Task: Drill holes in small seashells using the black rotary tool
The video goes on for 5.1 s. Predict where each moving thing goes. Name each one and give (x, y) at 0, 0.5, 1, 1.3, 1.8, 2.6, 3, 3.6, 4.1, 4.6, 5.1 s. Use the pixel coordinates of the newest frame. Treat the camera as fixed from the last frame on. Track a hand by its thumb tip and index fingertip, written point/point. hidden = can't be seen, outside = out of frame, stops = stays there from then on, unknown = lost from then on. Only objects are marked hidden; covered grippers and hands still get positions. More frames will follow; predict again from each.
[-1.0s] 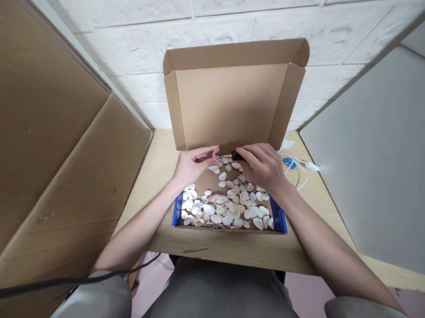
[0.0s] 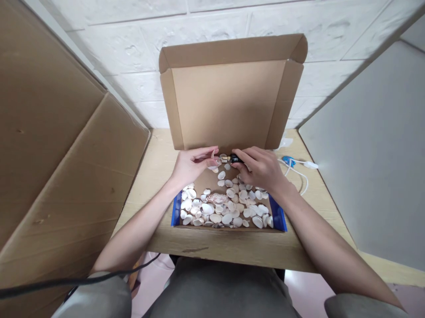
right hand: (234, 162)/(232, 154) (229, 167)/(226, 158) (229, 166)/(225, 156) (228, 165)/(225, 155) (228, 165)/(226, 155) (230, 164)/(227, 152) (229, 164)/(227, 150) (228, 165)/(224, 150) (230, 163)/(229, 148) (232, 161)/(232, 152) (233, 160)/(232, 153)

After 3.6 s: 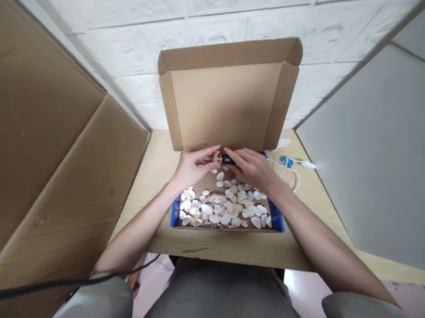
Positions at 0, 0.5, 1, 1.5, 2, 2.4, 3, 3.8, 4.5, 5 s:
black rotary tool: (228, 160) (231, 157) (233, 156) (233, 157) (237, 154) (234, 156) stops
small pinkish-white seashell: (216, 156) (211, 152) (209, 149) (208, 149) (210, 154) stops
left hand: (220, 165)/(220, 147) (217, 159)/(215, 143) (215, 156)/(212, 141) (214, 156)/(212, 141) (216, 159)/(215, 145) (215, 161)/(216, 148) stops
right hand: (227, 165)/(223, 150) (228, 163)/(227, 149) (230, 161)/(230, 153) (231, 161)/(231, 154) (239, 157)/(230, 149) (234, 160)/(229, 153) (237, 159)/(229, 151) (233, 161)/(230, 151) (233, 162)/(231, 157) (233, 160)/(231, 155)

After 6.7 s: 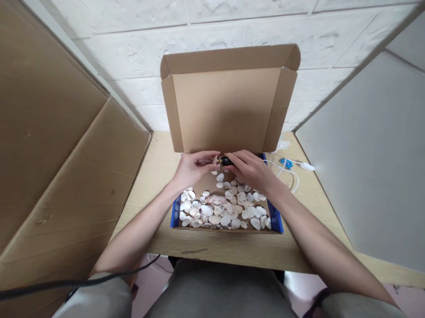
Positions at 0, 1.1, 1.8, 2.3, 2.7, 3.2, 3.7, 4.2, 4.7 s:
black rotary tool: (228, 161) (227, 160) (235, 153) stops
small pinkish-white seashell: (215, 160) (215, 159) (209, 152) (211, 154) (209, 153) (211, 156) stops
left hand: (220, 167)/(220, 154) (220, 165)/(219, 152) (216, 159)/(214, 145) (217, 161)/(216, 147) (216, 159)/(214, 145) (217, 163)/(216, 149) stops
right hand: (226, 167)/(223, 157) (227, 165)/(223, 155) (236, 157)/(231, 147) (239, 156)/(229, 148) (237, 156)/(230, 148) (236, 159)/(232, 154) (236, 159)/(232, 154) (237, 158)/(231, 152) (239, 156)/(231, 150)

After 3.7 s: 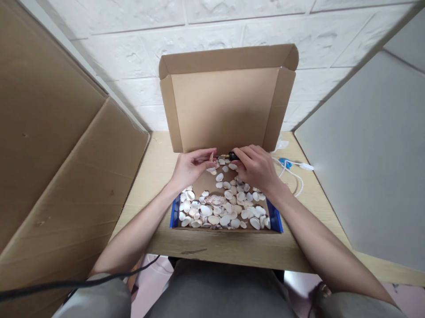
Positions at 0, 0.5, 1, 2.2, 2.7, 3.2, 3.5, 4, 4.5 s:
right hand: (235, 159)/(231, 154) (237, 158)/(230, 152) (239, 156)/(230, 150) (236, 159)/(230, 153) (243, 155)/(231, 148) (242, 155)/(231, 148) (234, 159)/(231, 155) (239, 154)/(232, 149) (240, 156)/(231, 150)

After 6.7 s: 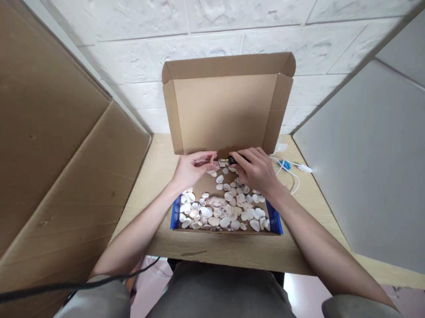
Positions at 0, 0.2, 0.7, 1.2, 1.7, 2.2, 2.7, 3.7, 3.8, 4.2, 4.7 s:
right hand: (234, 162)/(230, 156) (235, 160)/(230, 155) (233, 164)/(229, 159) (234, 163)/(229, 157) (237, 160)/(229, 155) (238, 160)/(229, 154) (230, 165)/(229, 157) (227, 169)/(226, 163) stops

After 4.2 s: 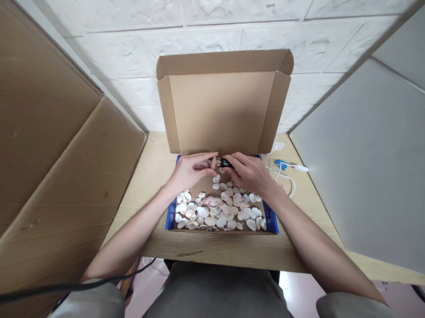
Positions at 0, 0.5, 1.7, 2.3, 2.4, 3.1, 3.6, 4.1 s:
small pinkish-white seashell: (214, 163) (213, 162) (210, 160) (205, 158) stops
left hand: (217, 172)/(218, 152) (218, 170)/(219, 154) (212, 163)/(219, 155) stops
right hand: (225, 168)/(224, 160) (225, 168)/(224, 161) (227, 168)/(224, 161) (229, 163)/(227, 152) stops

